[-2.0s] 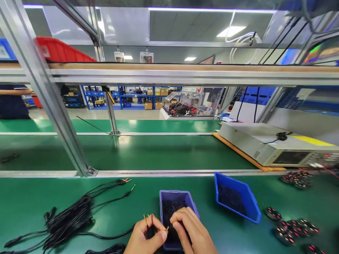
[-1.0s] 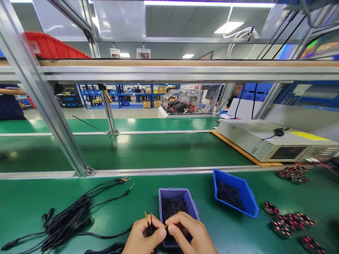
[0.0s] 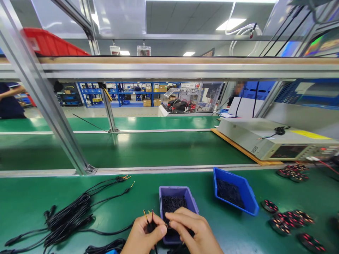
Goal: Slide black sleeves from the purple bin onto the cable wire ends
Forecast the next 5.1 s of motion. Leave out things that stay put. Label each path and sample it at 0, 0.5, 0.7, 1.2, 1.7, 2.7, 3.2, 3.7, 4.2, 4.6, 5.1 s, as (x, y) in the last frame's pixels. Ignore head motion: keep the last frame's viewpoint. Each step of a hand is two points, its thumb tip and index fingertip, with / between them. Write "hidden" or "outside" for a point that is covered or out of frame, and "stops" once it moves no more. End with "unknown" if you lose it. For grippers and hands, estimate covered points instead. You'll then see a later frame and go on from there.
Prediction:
bundle of black cables: (151, 228) (151, 231) (151, 231) (151, 231) (157, 235) (153, 248) (151, 249) stops
left hand: (166, 222)/(163, 230) (167, 226)/(164, 234) (167, 226)/(164, 234) (166, 223)/(163, 232) (168, 236)/(165, 233) (173, 232)/(168, 236) (168, 217)/(163, 224) stops
right hand: (170, 216)/(164, 223) (170, 216)/(166, 221) (170, 215)/(166, 220) (170, 217)/(165, 222) (177, 231)/(172, 237) (178, 208)/(172, 215) (179, 212)/(172, 218) (177, 212)/(171, 220) (177, 213)/(171, 221) (177, 213)/(172, 222) (174, 215)/(167, 223)

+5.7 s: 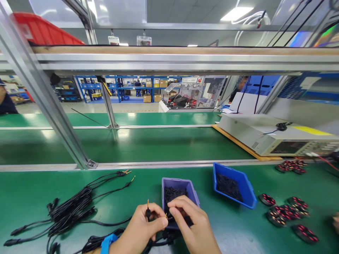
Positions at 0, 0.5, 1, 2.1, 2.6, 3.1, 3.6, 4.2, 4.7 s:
bundle of black cables: (151, 241) (151, 242) (151, 244) (149, 241) (157, 245) (157, 242) (156, 244) stops
left hand: (170, 216)/(165, 221) (171, 216)/(164, 223) (172, 221)/(165, 226) (171, 225)/(163, 220) (175, 247)/(169, 238) (171, 198)/(166, 205) (170, 200)/(165, 206) (175, 208)/(169, 213) (174, 208)/(168, 214)
right hand: (173, 205)/(168, 211) (174, 199)/(171, 203) (170, 207)/(166, 213) (171, 227)/(165, 228) (178, 207)/(176, 207) (176, 199)/(176, 206) (178, 197)/(174, 204) (176, 210)/(172, 211) (184, 205)/(185, 213)

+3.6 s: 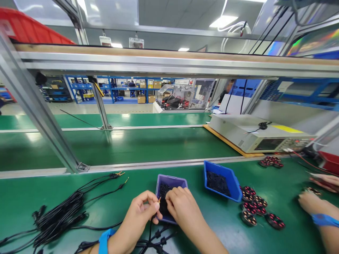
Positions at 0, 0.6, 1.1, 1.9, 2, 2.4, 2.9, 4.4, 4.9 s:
bundle of black cables: (148, 243) (145, 239) (144, 238) (145, 238) (145, 238) (144, 238) (143, 239) hidden (76, 149)
left hand: (162, 199)/(157, 205) (166, 206)/(162, 212) (166, 206)/(160, 213) (164, 204)/(160, 211) (165, 205)/(161, 212) (165, 207)/(162, 211) (166, 208)/(162, 214) (130, 239)/(131, 243) (118, 123)/(117, 126)
right hand: (171, 196)/(167, 203) (169, 208)/(164, 209) (175, 203)/(177, 210) (171, 200)/(172, 205) (171, 202)/(171, 208) (168, 203)/(166, 209) (167, 201)/(166, 201) unknown

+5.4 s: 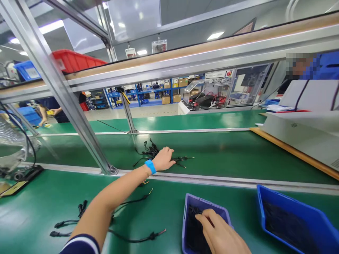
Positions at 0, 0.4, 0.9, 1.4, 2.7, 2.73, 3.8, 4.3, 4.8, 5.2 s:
bundle of black cables: (156, 155) (77, 178) stops
bundle of black cables: (111, 213) (96, 221) (101, 233) outside (136, 247) (136, 247) (135, 250) (134, 253) stops
left hand: (172, 161)/(172, 154) (135, 191)/(133, 187) (152, 210)/(147, 209) (167, 216)/(165, 223) (189, 241)/(184, 247) (189, 241)/(184, 248) (190, 243)/(183, 251) stops
right hand: (210, 221)/(195, 215) (202, 234)/(186, 227) (207, 239)/(193, 232) (192, 234)/(191, 232) (203, 243)/(195, 246) (202, 243)/(195, 247) (204, 246)/(196, 249) (198, 241)/(190, 246) (201, 244)/(191, 240) (201, 241)/(192, 242)

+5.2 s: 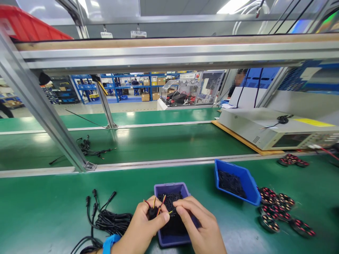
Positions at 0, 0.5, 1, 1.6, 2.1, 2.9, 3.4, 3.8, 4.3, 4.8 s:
left hand: (169, 208)/(164, 218) (170, 209)/(165, 218) (169, 208)/(164, 214) (170, 215)/(166, 216) (164, 204)/(159, 208) (165, 205)/(159, 214) (166, 205)/(160, 213) (166, 208)/(161, 216) stops
right hand: (177, 203)/(171, 205) (176, 204)/(171, 209) (177, 212)/(166, 206) (177, 221)/(174, 231) (169, 212)/(166, 211) (173, 203)/(170, 209) (169, 208)/(165, 211) (170, 205)/(167, 203) (172, 206)/(169, 211) (171, 205)/(163, 205)

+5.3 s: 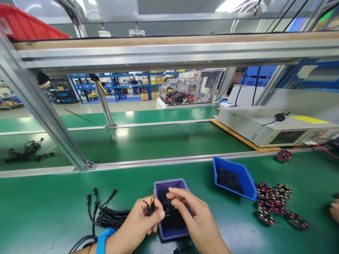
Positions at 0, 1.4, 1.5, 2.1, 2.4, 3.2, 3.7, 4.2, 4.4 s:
bundle of black cables: (118, 219) (116, 219) (116, 219) (115, 220) (115, 220) (119, 222) (134, 212) (148, 203) (115, 217)
left hand: (168, 206)/(161, 213) (167, 214)/(162, 211) (168, 217)/(163, 209) (166, 206)/(165, 205) (166, 208)/(163, 212) (169, 231)/(165, 227) (205, 193)/(202, 198) (172, 198)/(168, 205) (165, 199)/(161, 206)
right hand: (173, 196)/(167, 190) (169, 206)/(166, 214) (168, 206)/(166, 216) (171, 228)/(172, 234) (174, 202)/(168, 206) (170, 214)/(173, 220) (162, 192)/(167, 193) (168, 201)/(169, 204) (174, 196)/(166, 201)

